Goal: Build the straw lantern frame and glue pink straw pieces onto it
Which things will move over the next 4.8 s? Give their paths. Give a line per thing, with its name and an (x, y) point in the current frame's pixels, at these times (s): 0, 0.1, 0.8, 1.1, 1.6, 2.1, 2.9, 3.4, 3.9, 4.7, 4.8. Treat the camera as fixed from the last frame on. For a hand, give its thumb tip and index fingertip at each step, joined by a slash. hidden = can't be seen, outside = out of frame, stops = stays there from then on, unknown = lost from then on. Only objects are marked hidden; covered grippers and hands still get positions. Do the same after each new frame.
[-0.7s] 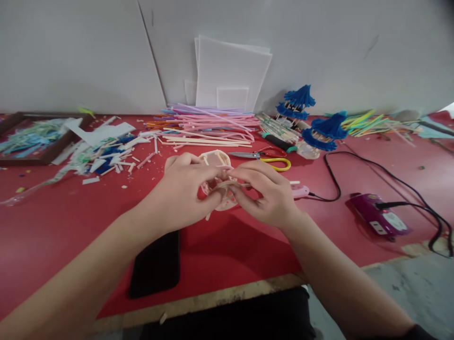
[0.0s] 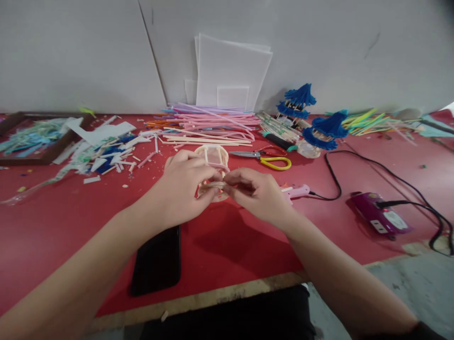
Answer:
cream and pink straw lantern frame: (214, 173) (213, 173) (226, 194) (225, 193) (226, 200) (224, 204) (222, 208) (224, 204) (227, 212) (211, 172) (209, 171)
pink hot glue gun: (294, 193) (294, 193) (294, 193) (294, 193) (294, 193) (294, 193) (294, 193) (294, 193) (294, 193) (288, 174) (280, 183)
left hand: (220, 187)/(218, 187) (221, 186)/(220, 182) (201, 161)/(204, 158) (188, 158)/(193, 157) (216, 191)/(218, 192) (210, 200)/(212, 206) (218, 209)/(221, 215) (219, 202)/(217, 212) (217, 212)/(218, 213) (197, 178)/(200, 178) (196, 181)/(200, 180)
right hand: (227, 189)/(222, 183) (229, 188)/(224, 186) (231, 171)/(227, 175) (229, 169)/(226, 173) (234, 179)/(223, 183) (231, 185)/(228, 185) (243, 212)/(240, 222) (236, 230)/(222, 225) (301, 194)/(281, 178) (275, 179)/(270, 173) (272, 187)/(267, 179)

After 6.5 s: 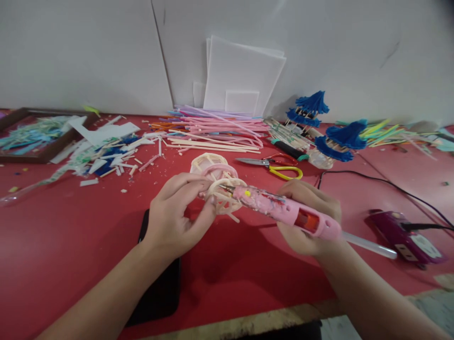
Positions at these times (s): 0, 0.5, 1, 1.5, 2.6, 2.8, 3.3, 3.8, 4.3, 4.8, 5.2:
cream and pink straw lantern frame: (217, 182) (216, 182) (216, 181) (214, 180) (213, 180) (218, 184) (222, 188) (224, 190) (222, 188) stops
pink hot glue gun: (281, 209) (288, 206) (290, 201) (291, 196) (277, 195) (303, 190) stops
left hand: (208, 197)/(212, 193) (206, 193)/(210, 191) (205, 190)/(206, 189) (201, 188)/(204, 187) (194, 183)/(201, 183) (205, 191)/(209, 191) (218, 202)/(220, 198) (230, 212)/(230, 213) (222, 207)/(225, 206) (228, 209)/(231, 204) (231, 212)/(232, 208)
right hand: (280, 210)/(281, 213) (285, 206)/(290, 211) (286, 204)/(295, 214) (288, 202)/(299, 212) (296, 195)/(277, 184) (288, 181)/(278, 177) (257, 209)/(248, 213) (261, 199)/(258, 208) (254, 200)/(247, 206) (252, 224)/(244, 234) (248, 202)/(245, 209)

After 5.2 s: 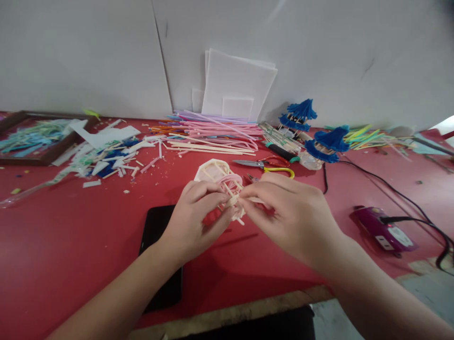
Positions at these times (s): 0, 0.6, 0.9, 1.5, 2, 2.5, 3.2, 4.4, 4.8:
cream and pink straw lantern frame: (221, 187) (217, 185) (215, 185) (214, 186) (213, 187) (212, 186) (215, 185) (228, 195) (232, 192)
left hand: (230, 208)/(231, 205) (226, 204)/(229, 198) (226, 202)/(227, 200) (224, 199)/(220, 203) (222, 198)/(220, 203) (221, 198)/(221, 204) (222, 199)/(224, 202) (201, 178)/(198, 184) (208, 199)/(205, 210)
right hand: (245, 197)/(243, 204) (238, 196)/(237, 203) (236, 196)/(236, 200) (239, 194)/(236, 199) (236, 197)/(234, 203) (242, 196)/(240, 202) (233, 192)/(230, 189) (240, 192)/(242, 190) (246, 186)/(246, 185)

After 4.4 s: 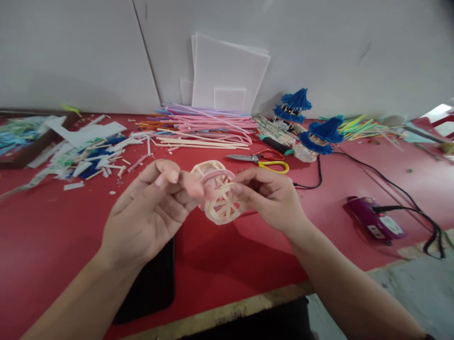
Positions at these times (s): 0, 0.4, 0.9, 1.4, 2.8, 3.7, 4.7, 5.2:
cream and pink straw lantern frame: (219, 194) (222, 190) (222, 188) (224, 189) (225, 189) (245, 173) stops
left hand: (184, 178)/(180, 186) (198, 198)/(195, 210) (194, 185)/(197, 179) (193, 184)/(189, 185) (174, 173)/(180, 164) (201, 193)/(185, 169) (211, 185)/(209, 181) (149, 154)/(136, 140)
right hand: (231, 190)/(233, 188) (237, 184)/(238, 182) (239, 185)/(237, 183) (239, 185)/(237, 183) (241, 182)/(241, 181) (264, 155)/(264, 158) (263, 155)/(263, 159) (261, 158)/(261, 160)

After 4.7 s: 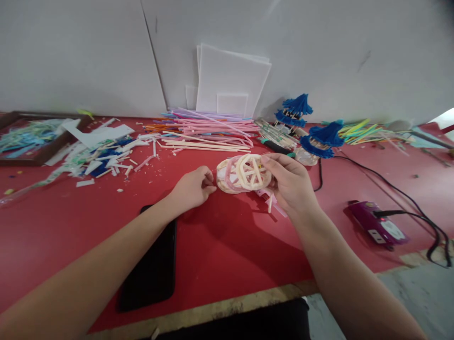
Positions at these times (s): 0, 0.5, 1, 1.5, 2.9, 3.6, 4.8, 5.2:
cream and pink straw lantern frame: (243, 174) (242, 176) (241, 178) (231, 191) (215, 189) (212, 186) stops
pink hot glue gun: (271, 197) (271, 197) (271, 197) (271, 197) (271, 197) (271, 197) hidden (268, 212)
left hand: (212, 186)/(210, 181) (154, 155)/(143, 142) (159, 144)/(161, 141) (230, 187)/(231, 186) (212, 197)/(207, 204) (204, 195)/(203, 201) (209, 200)/(207, 201) (210, 199)/(208, 204)
right hand: (261, 157)/(261, 161) (258, 159)/(260, 161) (255, 164)/(255, 165) (237, 189)/(235, 187) (231, 203)/(226, 206) (221, 218)/(211, 213) unknown

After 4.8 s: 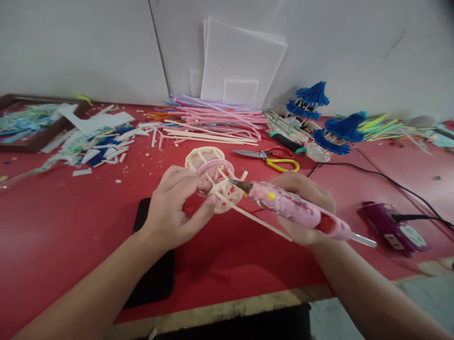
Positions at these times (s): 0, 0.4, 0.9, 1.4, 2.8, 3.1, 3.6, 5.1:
pink hot glue gun: hidden (278, 212) (274, 212) (281, 209) (290, 198) (289, 198) (287, 198) (271, 183)
left hand: (212, 196)/(211, 198) (213, 195)/(211, 200) (213, 196)/(212, 200) (214, 195)/(209, 200) (202, 187)/(201, 192) (201, 186)/(202, 191) (198, 182)/(198, 186) (218, 204)/(220, 201)

